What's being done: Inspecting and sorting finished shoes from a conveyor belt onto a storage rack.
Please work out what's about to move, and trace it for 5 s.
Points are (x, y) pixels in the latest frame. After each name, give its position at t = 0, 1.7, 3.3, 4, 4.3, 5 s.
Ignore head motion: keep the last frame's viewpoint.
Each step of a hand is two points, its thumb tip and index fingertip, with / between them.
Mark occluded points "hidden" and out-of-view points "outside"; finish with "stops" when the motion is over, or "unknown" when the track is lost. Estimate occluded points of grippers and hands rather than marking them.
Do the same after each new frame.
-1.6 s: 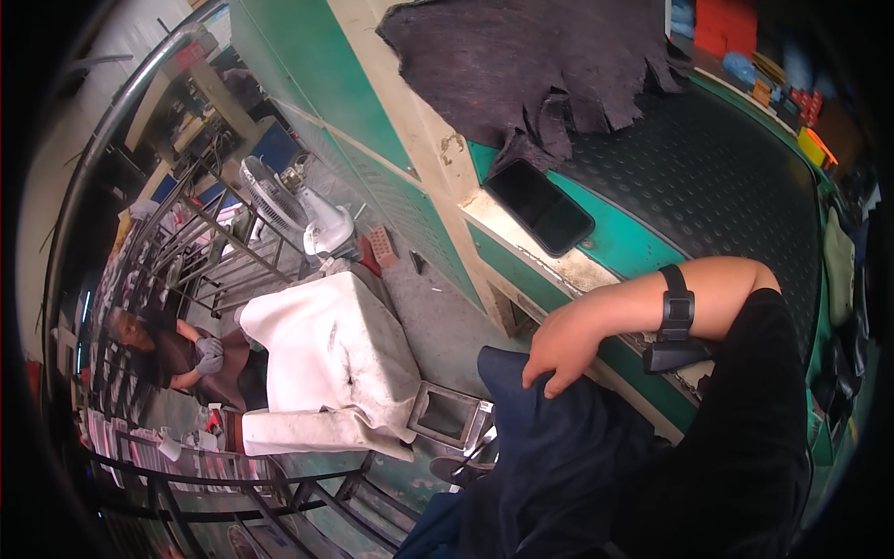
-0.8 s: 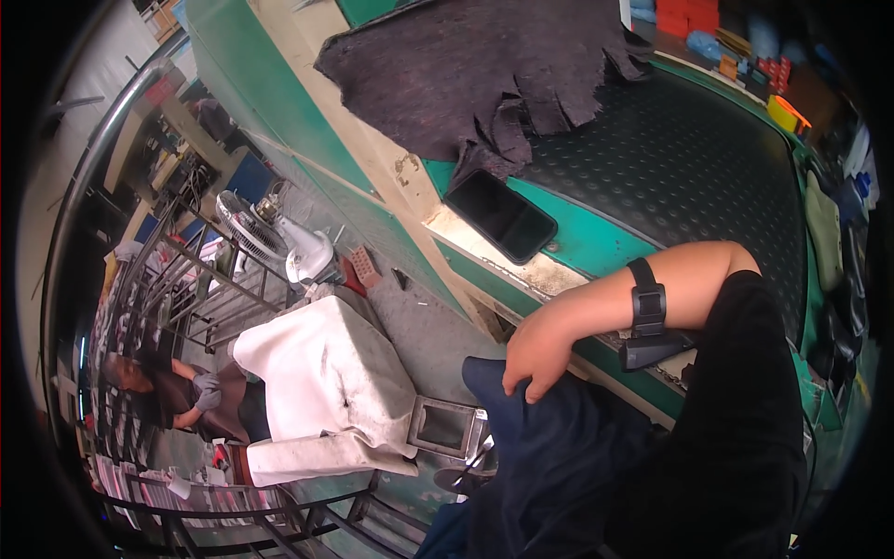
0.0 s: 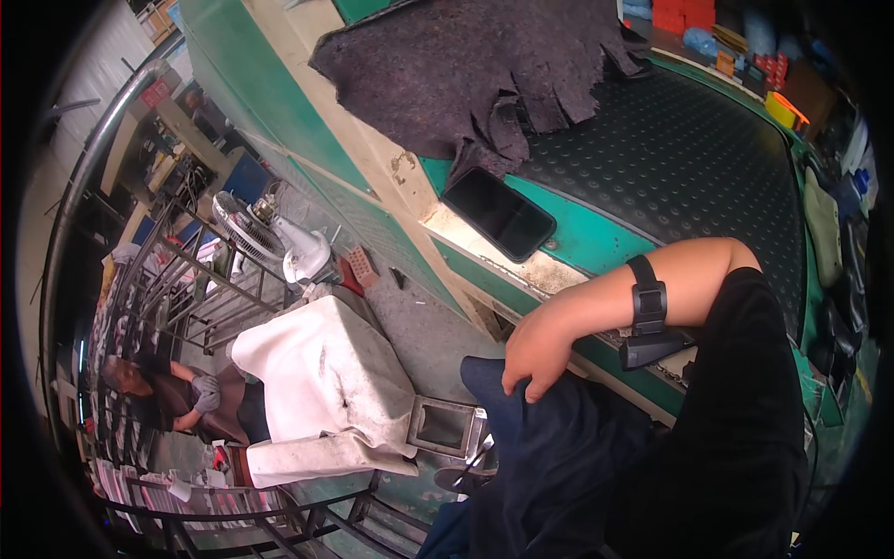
black leather shoe: hidden (519, 83) (576, 328) (511, 493) (503, 506) (493, 522)
left hand: outside outside (488, 496)/(463, 420) (483, 516)/(484, 491) (471, 530)/(464, 511) (418, 482)/(435, 468)
right hand: (531, 404)/(510, 393) (494, 63)/(495, 66) (620, 222)/(536, 246) (468, 416)/(468, 428) (456, 436)/(455, 451) (432, 489)/(438, 489)

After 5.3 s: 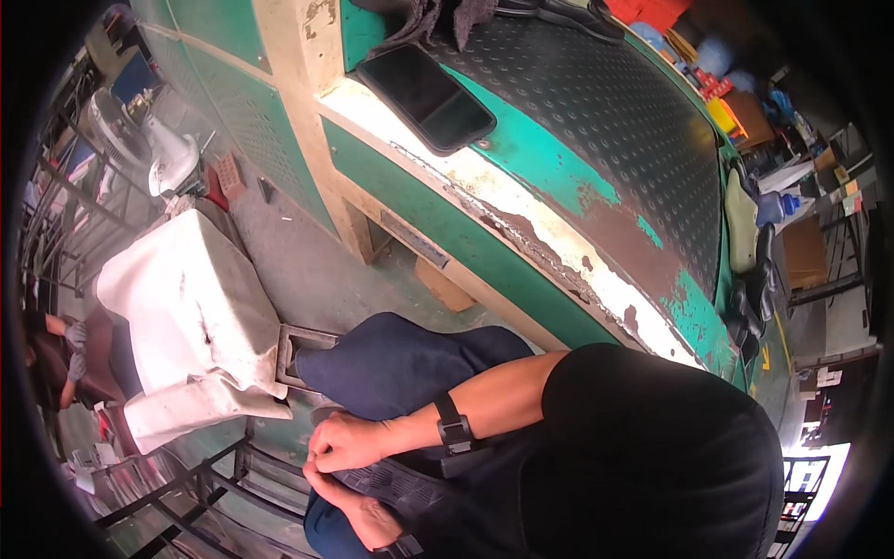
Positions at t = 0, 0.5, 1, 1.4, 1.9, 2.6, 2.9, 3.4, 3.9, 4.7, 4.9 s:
black leather shoe: (391, 486) (400, 495) (402, 501) (382, 471) (393, 476) outside outside (334, 550) (334, 553) hidden hidden
olive green shoe last: hidden hidden hidden hidden hidden outside (132, 503) hidden hidden hidden hidden
left hand: (305, 457)/(312, 436) (309, 471)/(315, 449) (325, 479)/(335, 440) (350, 480)/(373, 449) (388, 511)/(397, 480) outside outside outside outside unknown
right hand: (319, 463)/(325, 460) (321, 477)/(332, 473) (340, 490)/(332, 490) (285, 389)/(291, 425) (311, 385)/(303, 412) (314, 425)/(305, 448) (227, 459)/(239, 475) (291, 515)/(299, 534) (290, 515)/(292, 532) outside outside

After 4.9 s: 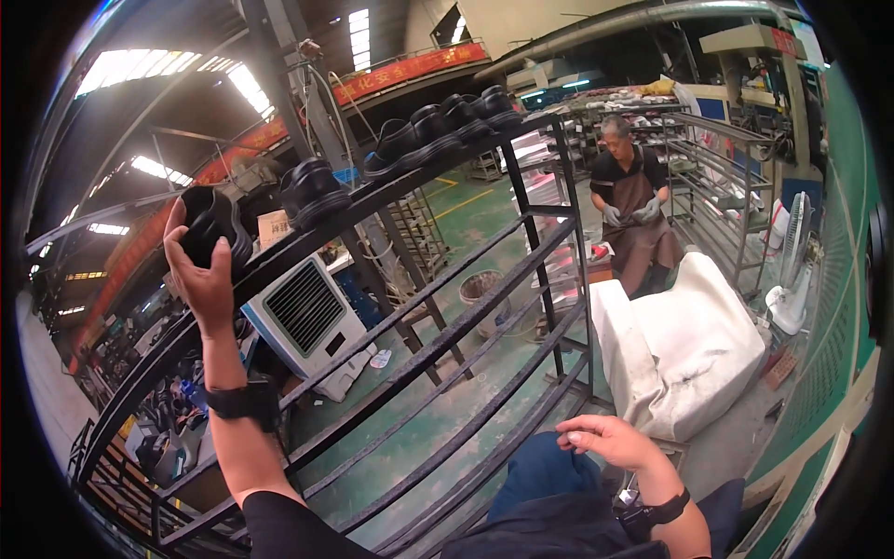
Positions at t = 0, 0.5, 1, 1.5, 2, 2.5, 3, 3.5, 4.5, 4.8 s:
black leather shoe: hidden hidden hidden hidden hidden hidden hidden (678, 516) (614, 509) (614, 512)
left hand: (222, 240)/(195, 229) (328, 298)/(327, 268) (563, 416)/(571, 407) (590, 436)/(594, 428) (609, 452)/(609, 441) (593, 469)/(599, 459) (644, 492)/(663, 479) (656, 537)/(682, 488) (632, 466)/(630, 464) (655, 463)/(659, 475)
right hand: (572, 436)/(557, 430) (592, 432)/(579, 419) unknown

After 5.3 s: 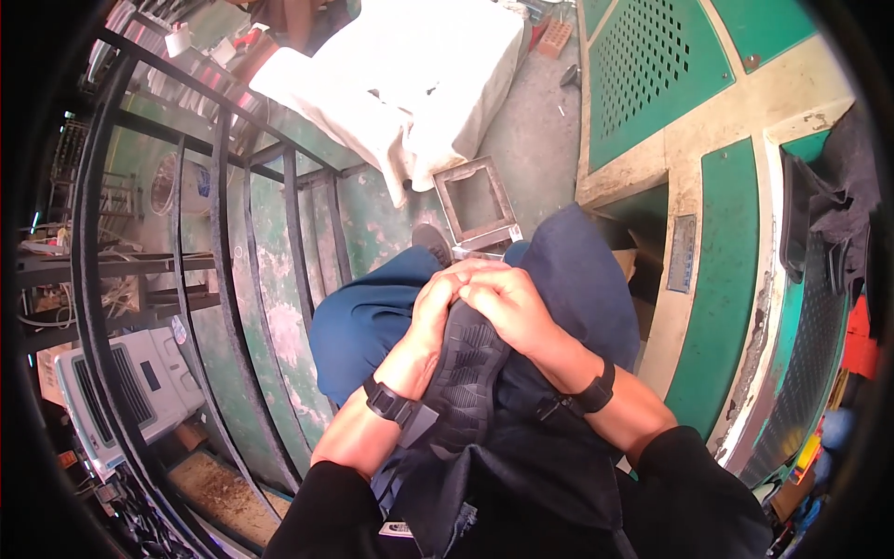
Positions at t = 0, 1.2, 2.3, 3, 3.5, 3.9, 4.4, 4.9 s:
black leather shoe: (465, 366) (292, 335) hidden hidden hidden hidden hidden hidden
olive green shoe last: hidden (471, 249) (283, 90) (283, 90) (283, 90) (283, 90) hidden hidden
left hand: (458, 278)/(495, 271) (338, 488)/(348, 362) unknown
right hand: (464, 289)/(452, 290) (515, 242)/(476, 258) (198, 496)/(94, 359) (359, 291)/(339, 285) (359, 278)/(341, 274) (384, 262)/(368, 245) (637, 239)/(613, 211) (611, 289)/(598, 257)

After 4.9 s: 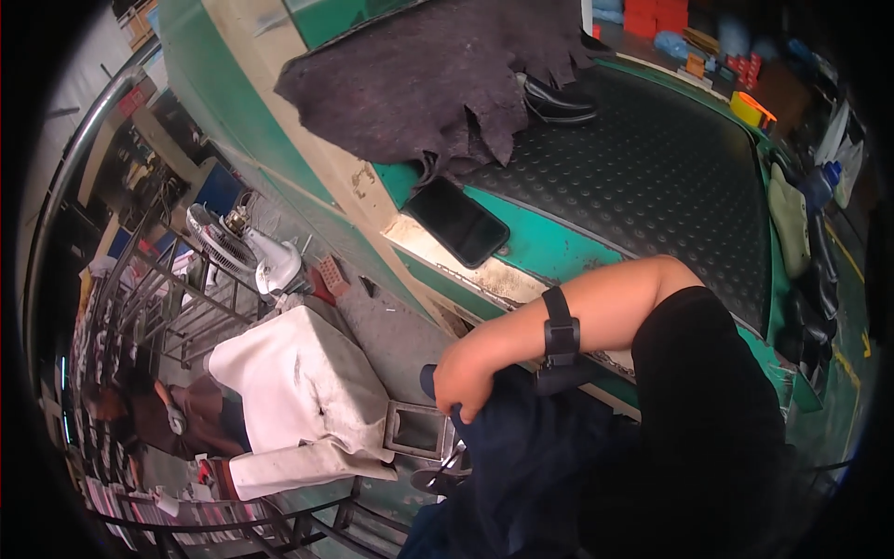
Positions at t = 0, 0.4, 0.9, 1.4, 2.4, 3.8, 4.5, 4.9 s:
left hand: outside outside outside outside (378, 454)/(354, 436) (267, 537)/outside (367, 490)/(345, 474) (356, 488)/(324, 471)
right hand: (469, 422)/(452, 412) (479, 412)/(461, 402) (477, 407)/(460, 394) (476, 407)/(461, 393) (471, 390)/(456, 380) (467, 402)/(456, 388) (468, 403)/(457, 389) (472, 397)/(458, 383)

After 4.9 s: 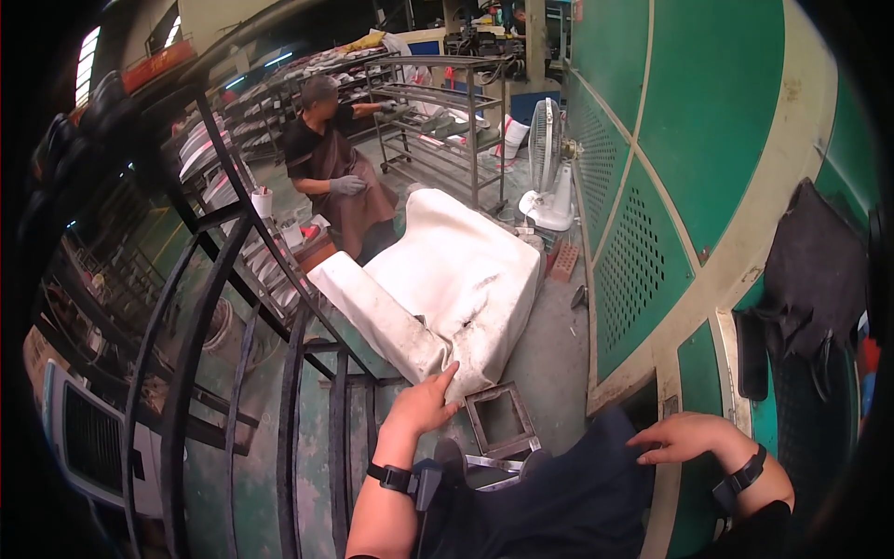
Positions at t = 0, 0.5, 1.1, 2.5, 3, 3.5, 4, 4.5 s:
left hand: (458, 409)/(454, 368) (449, 394)/(440, 352) (324, 363)/(327, 327) (214, 330)/(192, 304) stops
right hand: (642, 464)/(632, 444) (641, 464)/(631, 447) (635, 463)/(625, 446) (685, 404)/(711, 320) (643, 482)/(634, 457) (634, 480)/(622, 455) stops

